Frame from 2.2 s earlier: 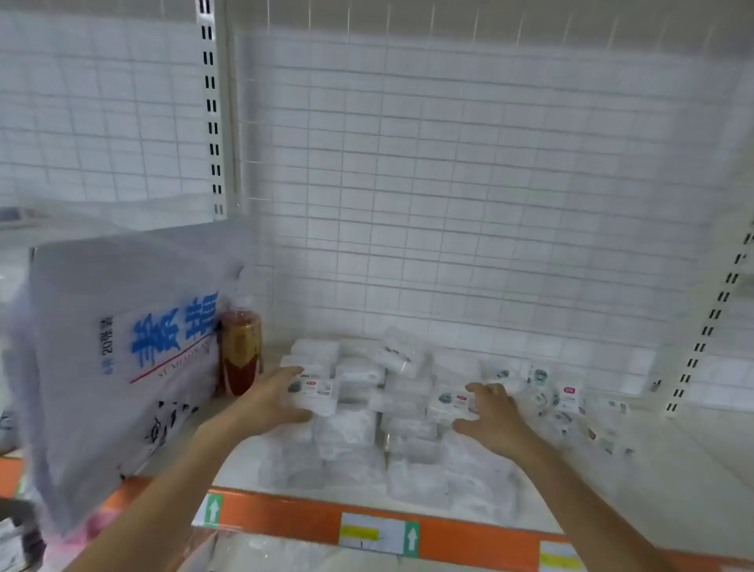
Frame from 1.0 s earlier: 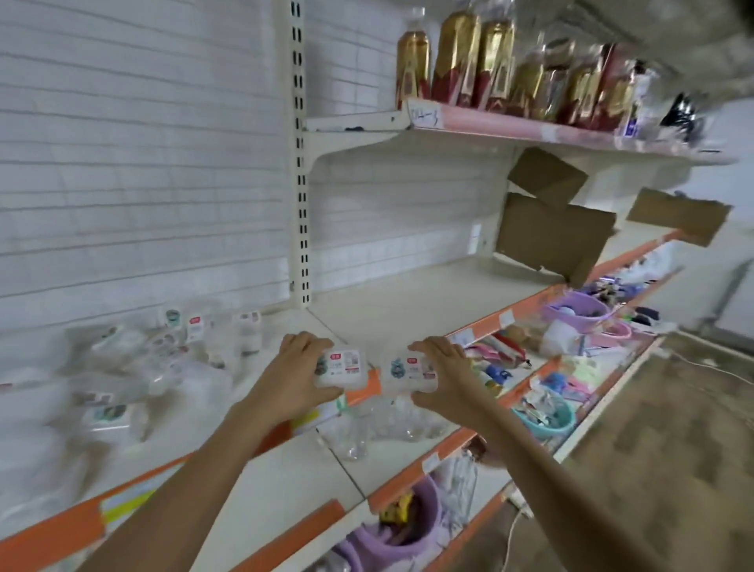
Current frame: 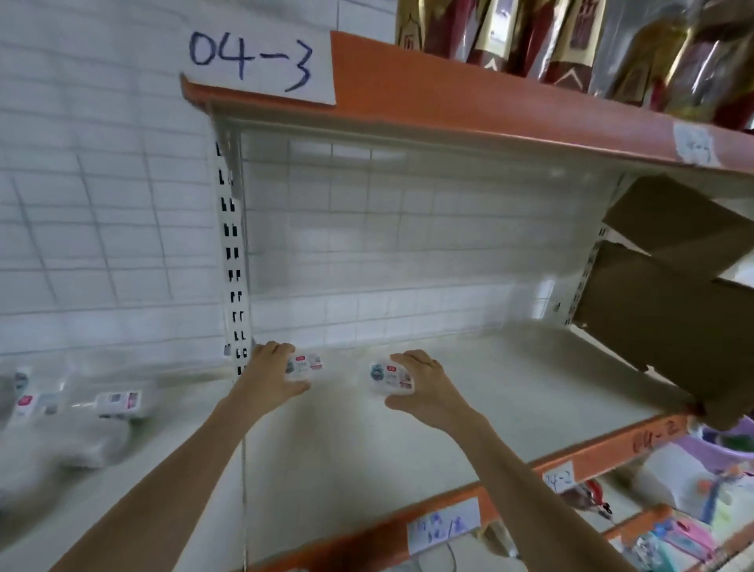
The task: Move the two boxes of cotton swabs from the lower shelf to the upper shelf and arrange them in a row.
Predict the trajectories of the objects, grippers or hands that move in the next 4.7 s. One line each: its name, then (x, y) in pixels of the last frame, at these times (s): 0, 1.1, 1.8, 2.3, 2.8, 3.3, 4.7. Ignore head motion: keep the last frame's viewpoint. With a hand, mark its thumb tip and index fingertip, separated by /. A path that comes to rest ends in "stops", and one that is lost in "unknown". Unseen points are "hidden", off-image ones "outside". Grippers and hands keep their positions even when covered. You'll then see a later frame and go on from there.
clear rectangular cotton swab box: (303, 366) (280, 368) stops
clear rectangular cotton swab box: (391, 376) (318, 365) (323, 361) stops
left hand: (313, 381)/(294, 346) (292, 382)/(280, 348) unknown
right hand: (386, 399)/(391, 354) (327, 374)/(318, 353) outside unknown

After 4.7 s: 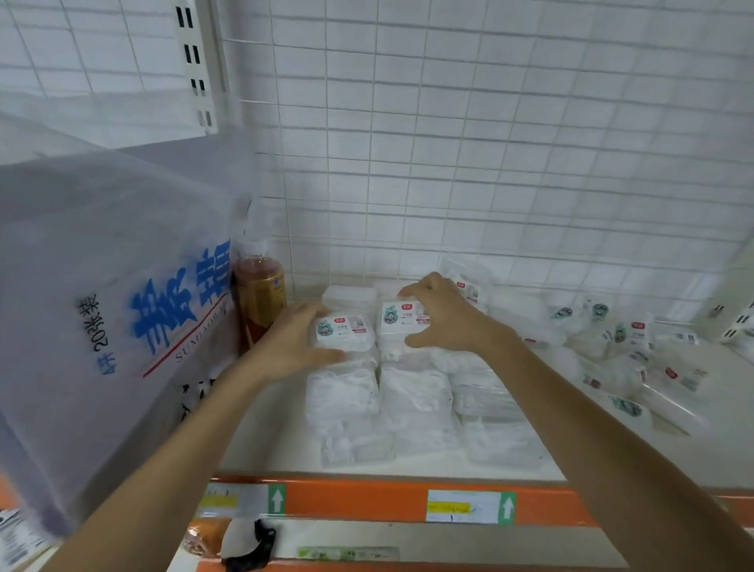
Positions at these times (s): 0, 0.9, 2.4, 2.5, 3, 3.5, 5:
clear rectangular cotton swab box: (344, 333) outside outside outside outside stops
clear rectangular cotton swab box: (404, 317) outside outside outside outside stops
left hand: (348, 353)/(337, 308) outside outside outside outside outside outside
right hand: (402, 339)/(397, 289) outside outside outside outside outside outside

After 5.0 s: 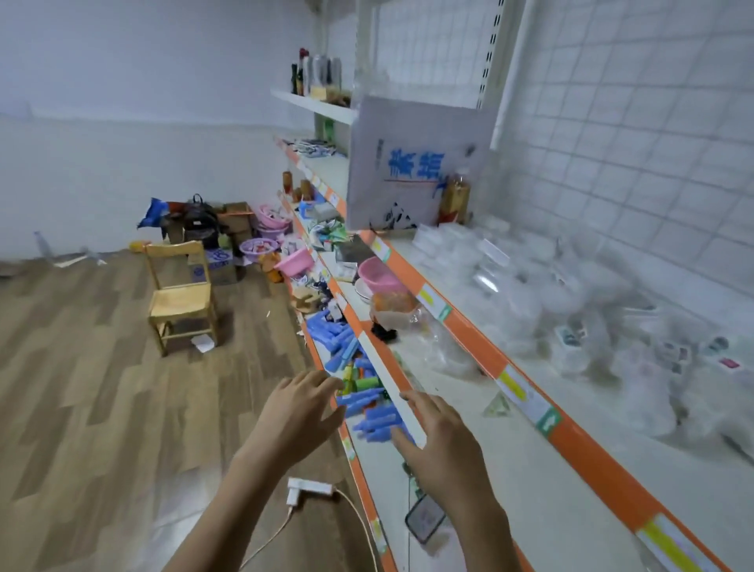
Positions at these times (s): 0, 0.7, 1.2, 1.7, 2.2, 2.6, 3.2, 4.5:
clear rectangular cotton swab box: hidden hidden (435, 236) (433, 224) (441, 222) (491, 247) outside outside
clear rectangular cotton swab box: hidden hidden (462, 245) (464, 245) (467, 225) (529, 294) outside outside
left hand: (338, 419)/(336, 403) (432, 239)/(441, 218) (432, 242)/(442, 231) (436, 221)/(445, 219) (434, 232)/(449, 210) (470, 254)/(512, 238) outside outside
right hand: (389, 423)/(396, 384) (452, 242)/(458, 224) (456, 244)/(468, 239) (464, 235)/(475, 232) (458, 232)/(482, 204) (504, 298)/(552, 277) outside outside

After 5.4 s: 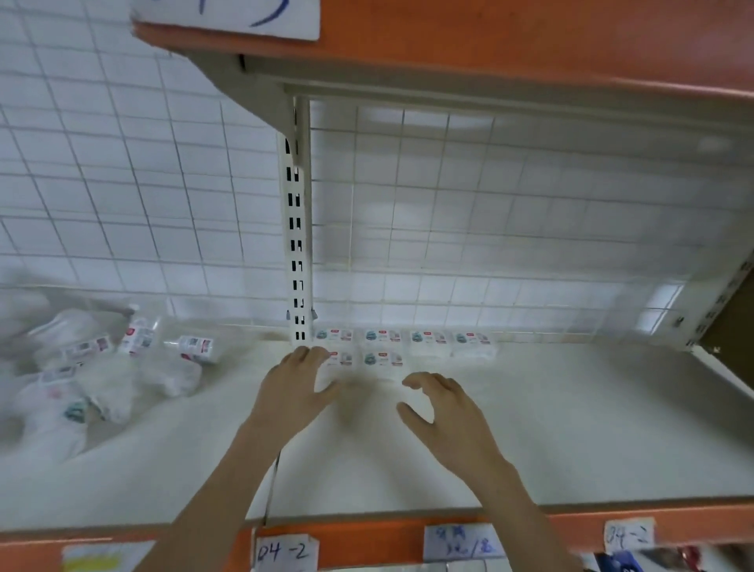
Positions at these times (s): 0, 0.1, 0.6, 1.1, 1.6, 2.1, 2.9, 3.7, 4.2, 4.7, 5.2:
left hand: (341, 374)/(330, 347) (338, 392)/(331, 367) outside outside unknown
right hand: (399, 399)/(401, 374) (397, 420)/(400, 395) outside outside unknown

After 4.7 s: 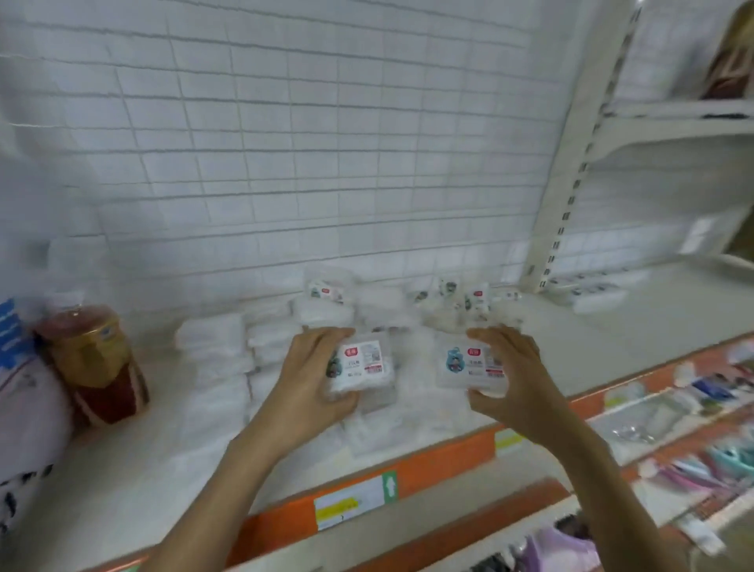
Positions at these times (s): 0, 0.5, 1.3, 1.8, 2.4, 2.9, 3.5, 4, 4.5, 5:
clear rectangular cotton swab box: (359, 364) (667, 417) (720, 305) (642, 280) (625, 288) (625, 287) (626, 286) (636, 287) stops
clear rectangular cotton swab box: (472, 363) outside outside (730, 283) (648, 281) (638, 283) (646, 280) (656, 283) stops
left hand: (363, 394)/(357, 328) (664, 445)/(659, 382) (724, 319)/(709, 286) (661, 289)/(633, 266) (633, 291)/(617, 276) (632, 291)/(616, 274) (637, 294)/(615, 274) (681, 295)/(666, 283) outside outside
right hand: (467, 393)/(464, 332) outside outside (730, 296)/(722, 268) (658, 293)/(640, 278) (645, 294)/(633, 278) (653, 288)/(638, 270) (719, 285)/(702, 272) outside outside

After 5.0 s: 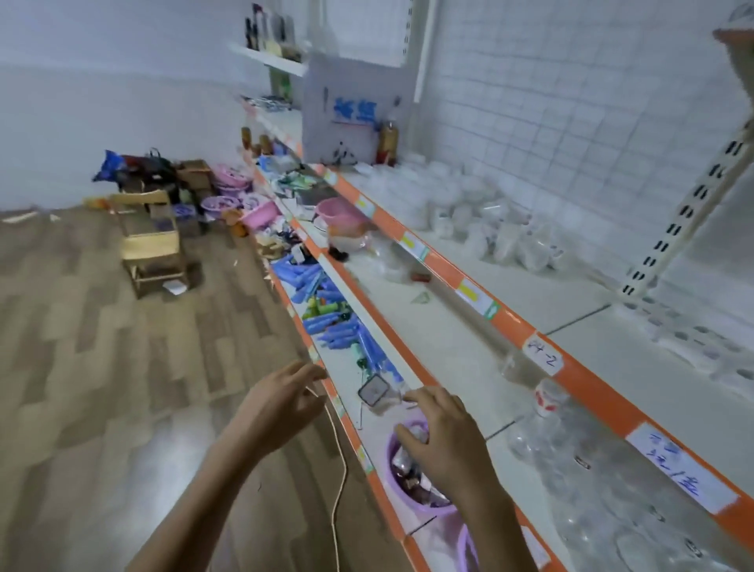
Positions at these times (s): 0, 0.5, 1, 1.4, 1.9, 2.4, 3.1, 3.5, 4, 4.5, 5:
round clear cotton swab container: hidden hidden (418, 198) (436, 188) (441, 190) (452, 187) (487, 237) (549, 295) outside outside outside
round clear cotton swab container: hidden hidden (445, 178) (467, 182) (464, 189) (470, 185) (481, 238) (558, 340) outside outside outside
left hand: (326, 397)/(328, 380) (268, 275)/(276, 262) (358, 248)/(365, 245) (449, 207)/(442, 209) (463, 204)/(461, 201) (470, 187)/(476, 192) (512, 230)/(519, 243) (585, 290)/(588, 310) outside outside outside
right hand: (391, 419)/(397, 388) (312, 294)/(320, 280) (396, 255)/(402, 246) (465, 201)/(466, 197) (463, 207)/(482, 195) (480, 201)/(491, 191) (510, 233)/(529, 261) (602, 348)/(623, 377) outside outside outside

